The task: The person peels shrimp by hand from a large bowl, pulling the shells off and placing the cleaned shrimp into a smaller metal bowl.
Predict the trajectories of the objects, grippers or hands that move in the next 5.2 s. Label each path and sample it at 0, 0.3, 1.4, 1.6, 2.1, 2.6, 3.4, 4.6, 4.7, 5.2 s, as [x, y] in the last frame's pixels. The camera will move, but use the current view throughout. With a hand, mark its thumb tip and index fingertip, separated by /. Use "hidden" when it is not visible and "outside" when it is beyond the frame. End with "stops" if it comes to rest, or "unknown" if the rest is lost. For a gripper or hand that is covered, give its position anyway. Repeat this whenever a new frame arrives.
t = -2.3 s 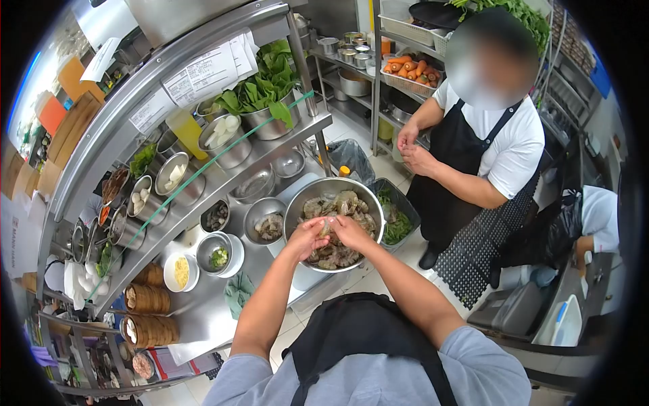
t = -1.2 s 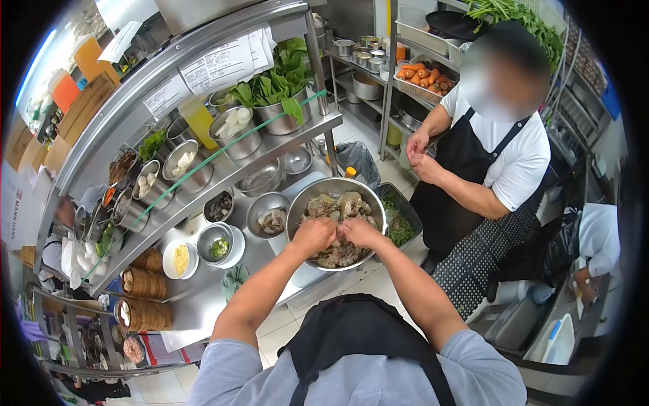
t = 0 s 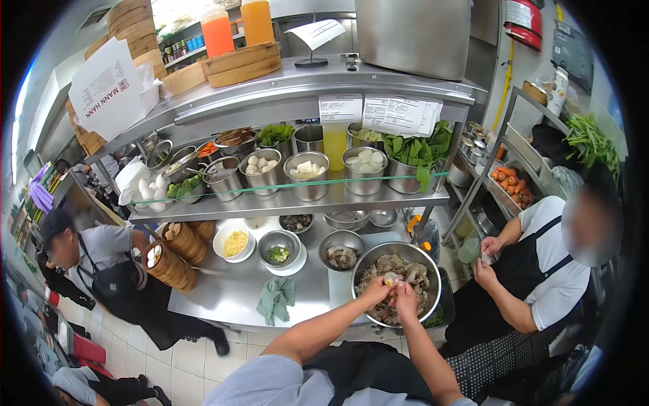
raw shrimp: [390, 280] [394, 277] [389, 288] [386, 289] [390, 296] [397, 291] hidden hidden hidden hidden
left hand: [396, 280]/[401, 278] [396, 278]/[400, 278] [386, 278]/[386, 281] [383, 282]/[385, 281] [388, 284]/[385, 284] [393, 279]/[398, 276] [383, 280]/[377, 281] [398, 277]/[400, 273] [397, 281]/[400, 281] [433, 241]/[434, 246]
right hand: [401, 279]/[394, 283] [403, 281]/[400, 288] [392, 291]/[395, 288] [391, 293]/[394, 291] [391, 292]/[392, 290] [403, 286]/[394, 285] [412, 273]/[411, 272] [417, 261]/[408, 277] [416, 267]/[405, 286] [415, 289]/[405, 297]

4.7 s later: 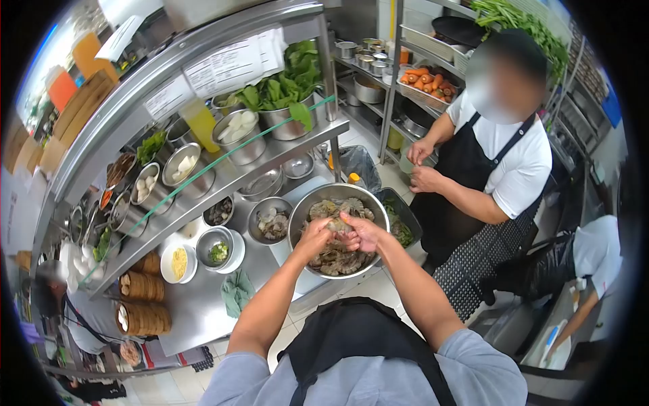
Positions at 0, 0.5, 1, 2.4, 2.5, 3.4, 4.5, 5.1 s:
raw shrimp: [338, 225] [350, 229] [354, 236] [330, 228] [330, 229] [346, 242] [328, 245] [341, 218]
left hand: [330, 231]/[334, 229] [353, 173]/[357, 177] [352, 231]/[355, 222] [337, 229]/[334, 227] [338, 231]/[335, 231] [341, 188]/[337, 186] [327, 232]/[329, 235] [341, 218]/[341, 223]
right hand: [343, 208]/[341, 233] [357, 229]/[350, 242] [353, 225]/[349, 234] [341, 216]/[334, 231] [340, 217]/[334, 233] [351, 244]/[351, 248] [334, 228]/[333, 240] [349, 219]/[349, 233]

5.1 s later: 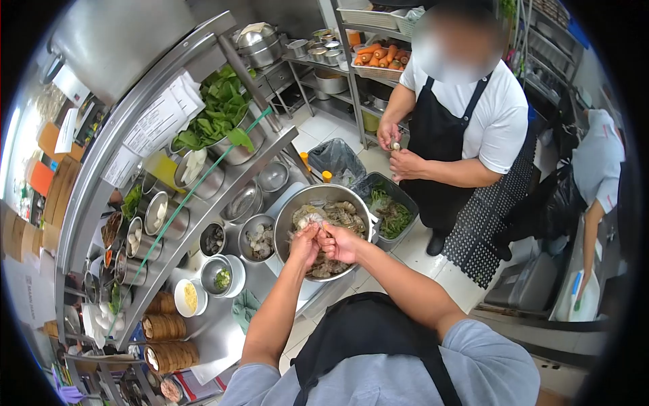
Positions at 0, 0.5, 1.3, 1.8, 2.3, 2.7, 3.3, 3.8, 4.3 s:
raw shrimp: [315, 221] [330, 234] [305, 242] [306, 253] [307, 262] [306, 264] hidden hidden hidden
raw shrimp: hidden hidden hidden hidden hidden hidden hidden [306, 238] [322, 226]
left hand: [316, 221]/[318, 226] [335, 182]/[335, 176] [299, 237]/[302, 238] [298, 234]/[297, 236] [298, 234]/[296, 237] [304, 244]/[301, 241] [264, 225]/[260, 223] [299, 244]/[295, 237] [298, 221]/[299, 224]
right hand: [324, 220]/[326, 235] [335, 236]/[337, 238] [309, 243]/[306, 238] [317, 233]/[313, 236] [332, 231]/[330, 228] [339, 252]/[334, 240] [314, 218]/[319, 204] [309, 238]/[309, 231] [326, 216]/[326, 231]

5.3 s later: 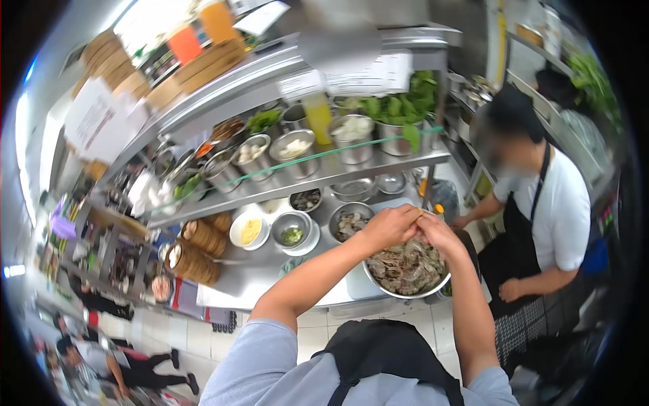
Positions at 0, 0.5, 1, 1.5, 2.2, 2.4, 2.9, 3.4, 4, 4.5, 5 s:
raw shrimp: hidden hidden [401, 256] [406, 255] [403, 260] [409, 255] [410, 250] [421, 259] [406, 252] [401, 257] [411, 240]
left hand: [414, 226]/[421, 210] [390, 252]/[391, 247] [401, 257]/[405, 252] [400, 255]/[408, 248] [402, 255]/[407, 251] [413, 254]/[415, 247] [407, 234]/[406, 232] [434, 242]/[445, 241] [409, 248]/[411, 246] [407, 247]/[411, 249] [411, 243]/[411, 251]
right hand: [416, 216]/[413, 224] [400, 251]/[398, 260] [407, 250]/[405, 258] [410, 251]/[411, 255] [414, 247]/[409, 260] [421, 244]/[410, 253] [426, 246]/[410, 265] [426, 254]/[420, 261] [409, 248]/[408, 259] [418, 247]/[414, 257] [418, 247]/[415, 259]

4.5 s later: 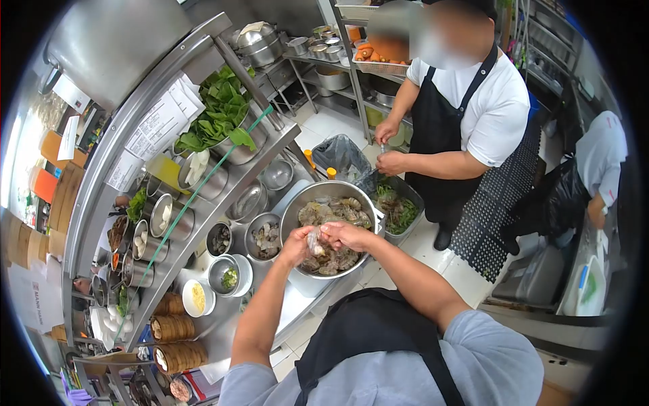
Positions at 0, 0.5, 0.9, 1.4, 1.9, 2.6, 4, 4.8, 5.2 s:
raw shrimp: [315, 242] [311, 223] [311, 220] [308, 237] [323, 234] hidden hidden hidden hidden
left hand: [315, 229]/[321, 228] [315, 225]/[320, 232] [313, 224]/[319, 223] [311, 219]/[318, 221] [325, 225]/[323, 221] [351, 201]/[354, 190] [319, 233]/[315, 233] [298, 221]/[296, 210] [309, 228]/[309, 220]
right hand: [322, 224]/[325, 235] [322, 224]/[326, 237] [323, 223]/[326, 236] [324, 230]/[333, 242] [330, 224]/[335, 235] [348, 225]/[345, 229] [349, 203]/[349, 199] [328, 205]/[324, 195] [306, 219]/[308, 217]

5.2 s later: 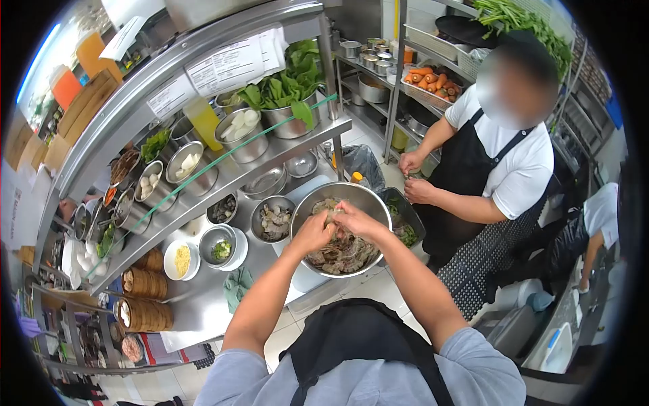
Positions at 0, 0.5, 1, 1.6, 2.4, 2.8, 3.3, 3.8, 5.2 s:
raw shrimp: [332, 215] [349, 228] [348, 244] [351, 237] hidden hidden [328, 238] [338, 228] [335, 248]
left hand: [332, 222]/[333, 215] [346, 232]/[343, 233] [344, 243]/[344, 247] [360, 191]/[358, 183] [321, 245]/[322, 239] [325, 238]/[329, 234] [326, 238]/[334, 236] [339, 223]/[342, 226] [336, 237]/[338, 240]
right hand: [332, 213]/[332, 211] [355, 211]/[349, 224] [351, 228]/[343, 244] [354, 237]/[350, 239] [323, 235]/[320, 247] [328, 231]/[326, 239] [334, 226]/[335, 238] [345, 224]/[347, 228] [342, 236]/[345, 246]

